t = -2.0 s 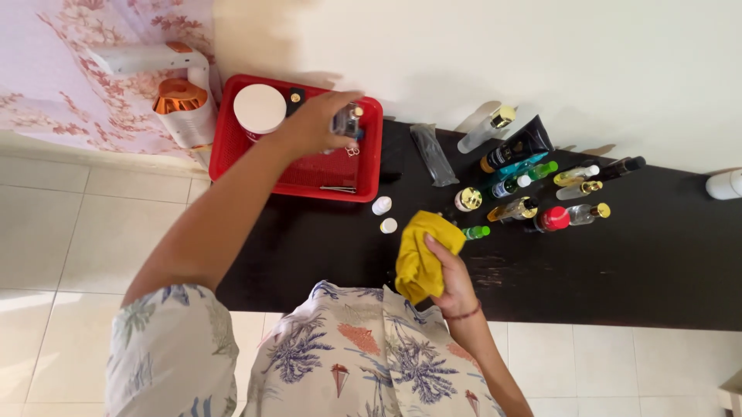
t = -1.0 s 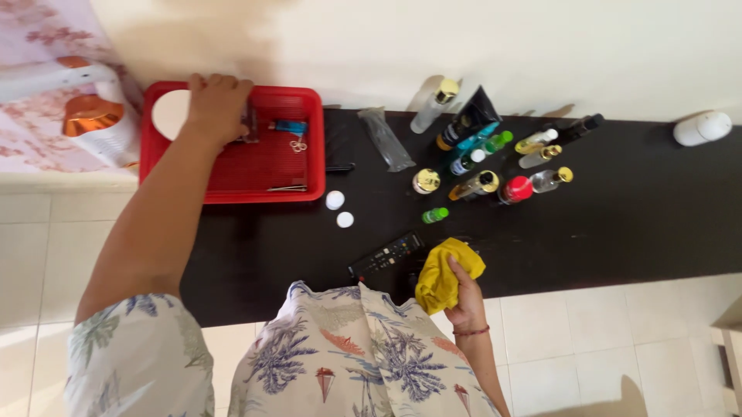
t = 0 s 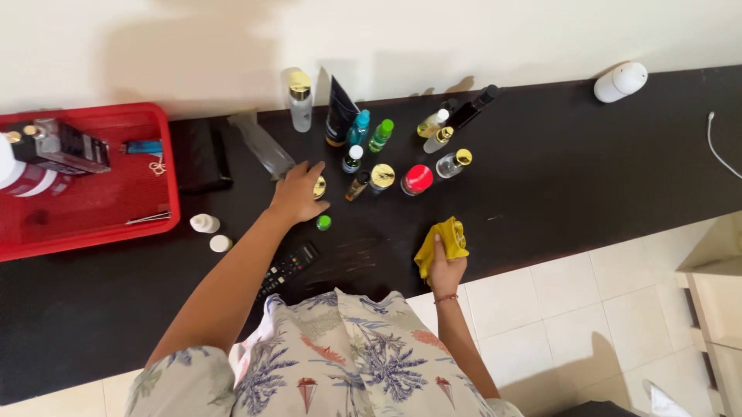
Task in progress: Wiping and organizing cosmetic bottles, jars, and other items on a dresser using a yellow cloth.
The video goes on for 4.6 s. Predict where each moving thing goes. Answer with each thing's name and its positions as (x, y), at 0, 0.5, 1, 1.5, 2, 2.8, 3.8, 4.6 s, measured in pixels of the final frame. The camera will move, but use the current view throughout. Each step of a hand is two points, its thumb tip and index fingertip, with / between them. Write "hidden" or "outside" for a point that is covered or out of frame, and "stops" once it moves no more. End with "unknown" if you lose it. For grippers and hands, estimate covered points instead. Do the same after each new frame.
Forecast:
yellow cloth: (442, 246) (444, 241) (437, 243) (434, 241) (457, 213) (294, 291) (242, 259) (262, 232)
dark brown perfume bottle with black cap: (472, 109) (472, 109) (474, 110) (476, 111) (372, 213) (299, 229) (230, 285) (237, 254)
left hand: (326, 204)/(323, 162) (296, 182)/(295, 172) (468, 129)/(470, 78) (470, 127)/(467, 84) (364, 180)/(373, 167) (280, 200)/(309, 189) (213, 220)/(260, 205) (209, 216)/(225, 217)
right hand: (437, 236)/(441, 233) (445, 232)/(449, 222) (437, 235)/(438, 228) (432, 232)/(432, 227) (470, 204)/(471, 191) (288, 304)/(289, 276) (225, 253)/(232, 234) (240, 236)/(249, 211)

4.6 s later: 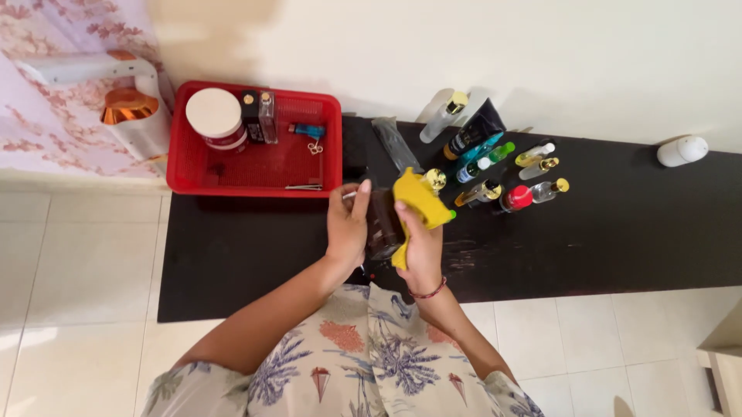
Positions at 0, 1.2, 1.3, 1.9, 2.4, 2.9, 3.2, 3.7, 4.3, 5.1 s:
yellow cloth: (420, 208) (427, 221) (427, 206) (357, 232) (407, 226) (371, 223) (401, 191) (389, 222) (362, 234) (307, 140)
dark brown perfume bottle with black cap: (381, 226) (387, 232) (392, 237) (374, 189) (363, 198) (380, 225) (389, 241) (358, 209) (338, 186) (219, 91)
left hand: (363, 189)/(367, 194) (379, 219)/(392, 206) (385, 221)/(396, 210) (353, 178)/(378, 189) (327, 178)/(367, 186) (371, 213)/(382, 204) (396, 227)/(391, 213) (373, 207)/(367, 197) (363, 205)/(346, 170) (255, 101)/(237, 76)
right hand: (404, 208)/(407, 190) (412, 211)/(416, 199) (416, 202)/(414, 189) (351, 244)/(371, 212) (412, 222)/(414, 210) (364, 232)/(371, 203) (385, 193)/(385, 178) (370, 229)/(374, 211) (370, 200)/(354, 198) (317, 149)/(305, 127)

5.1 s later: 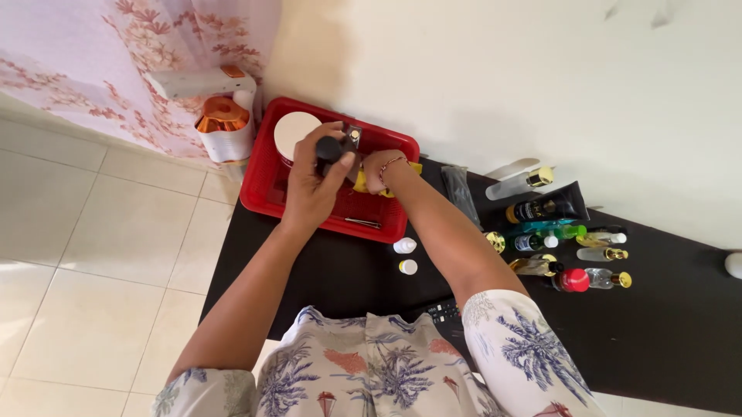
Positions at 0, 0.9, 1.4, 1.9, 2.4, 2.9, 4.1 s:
yellow cloth: (369, 180) (434, 282) (471, 320) (475, 331) (478, 341) (538, 344) (550, 321)
dark brown perfume bottle with black cap: (328, 158) (366, 152) (357, 158) stops
black tube with gold cap: (548, 206) (548, 206) (548, 206) (548, 206) (548, 206) (548, 206) (524, 188)
blue lighter: (402, 195) (402, 195) (390, 196) (381, 196) (367, 191) hidden (382, 206)
left hand: (348, 158)/(337, 132) (375, 166)/(362, 149) (366, 188)/(354, 187) (373, 215)/(367, 192) (352, 198)/(350, 192) (409, 184)/(410, 174) (507, 210)/(511, 176)
right hand: (378, 191)/(368, 165) (447, 302)/(423, 259) (475, 336)/(468, 295) (475, 346)/(471, 306) (478, 356)/(476, 318) (535, 352)/(539, 334) (542, 327)/(557, 316)

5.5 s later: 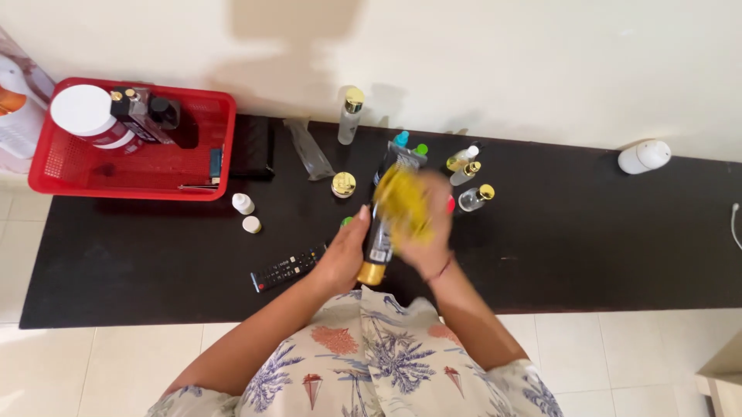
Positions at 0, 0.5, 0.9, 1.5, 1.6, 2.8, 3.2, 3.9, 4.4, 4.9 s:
yellow cloth: (402, 205) (441, 183) (410, 231) (409, 190) (386, 220) (436, 206) (360, 260) (416, 213) (394, 210) (344, 219)
black tube with gold cap: (384, 220) (400, 225) (395, 209) (387, 236) (378, 235) (383, 255) (371, 186) (338, 185) (371, 211) (336, 171)
left hand: (363, 210)/(389, 222) (381, 225)/(404, 219) (375, 227)/(392, 222) (377, 217)/(406, 235) (363, 212)/(395, 224) (381, 244)/(395, 236) (357, 187)/(379, 187) (318, 179)/(354, 168) (360, 193)/(391, 200) (320, 195)/(356, 198)
right hand: (386, 214)/(410, 189) (412, 193)/(432, 174) (398, 229)/(407, 209) (391, 200)/(414, 174) (378, 223)/(405, 193) (418, 231)/(407, 195) (360, 263)/(385, 227) (403, 224)/(410, 195) (383, 220)/(394, 195) (348, 233)/(343, 200)

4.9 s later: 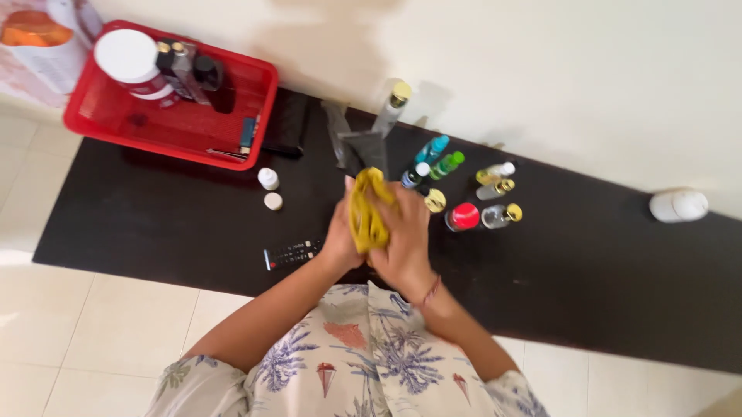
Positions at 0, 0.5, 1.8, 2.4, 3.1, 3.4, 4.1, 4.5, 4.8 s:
yellow cloth: (369, 211) (354, 238) (416, 269) (453, 278) (479, 218) (377, 235) (430, 191) (410, 209) (376, 251)
black tube with gold cap: (366, 162) (353, 164) (233, 70) stops
tall frosted bottle with gold cap: (391, 109) (391, 109) (391, 109) (391, 109) (411, 175) (396, 182) (397, 235) (390, 221) (389, 193)
left hand: (346, 183)/(381, 192) (369, 198)/(340, 139) (241, 94)/(229, 32) (388, 132)/(370, 96) (403, 175)/(409, 158) (379, 179)/(399, 177) (398, 209)/(413, 196) (380, 200)/(401, 194) (370, 193)/(390, 184)
right hand: (369, 226)/(371, 192) (371, 202)/(356, 196) (430, 251)/(416, 246) (470, 261)/(457, 257) (506, 213)/(487, 194) (377, 242)/(394, 221) (409, 198)/(426, 180) (379, 224)/(395, 205) (364, 254)/(384, 234)

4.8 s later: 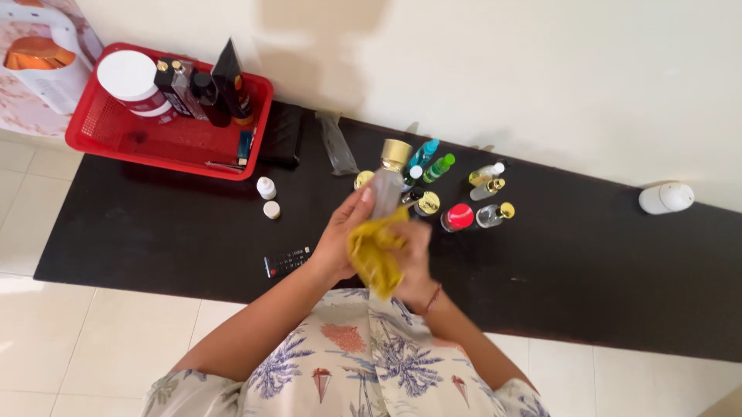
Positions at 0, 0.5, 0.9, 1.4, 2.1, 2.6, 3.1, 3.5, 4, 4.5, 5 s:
yellow cloth: (377, 251) (401, 227) (399, 201) (421, 198) (319, 231) (316, 211) (278, 207) (282, 245) (389, 257) (410, 279) (418, 286)
tall frosted bottle with gold cap: (386, 193) (387, 206) (383, 239) (385, 241) (326, 169) (293, 173) (223, 172) (162, 129) (117, 115) (113, 119) (97, 124)
left hand: (367, 195)/(386, 184) (374, 197)/(390, 191) (402, 249)/(397, 214) (379, 226)/(393, 231) (310, 175)/(337, 178) (300, 188)/(310, 181) (238, 187)/(238, 161) (198, 144)/(171, 124) (148, 122)/(117, 109) (143, 126)/(104, 112) (272, 175)/(258, 157)
right hand: (364, 255)/(384, 234) (380, 234)/(406, 210) (392, 216)/(398, 189) (429, 176)/(400, 177) (315, 235)/(330, 207) (309, 206)/(321, 177) (267, 202)/(271, 181) (286, 216)/(278, 211) (406, 234)/(395, 227) (430, 258)/(416, 253) (434, 266)/(422, 263)

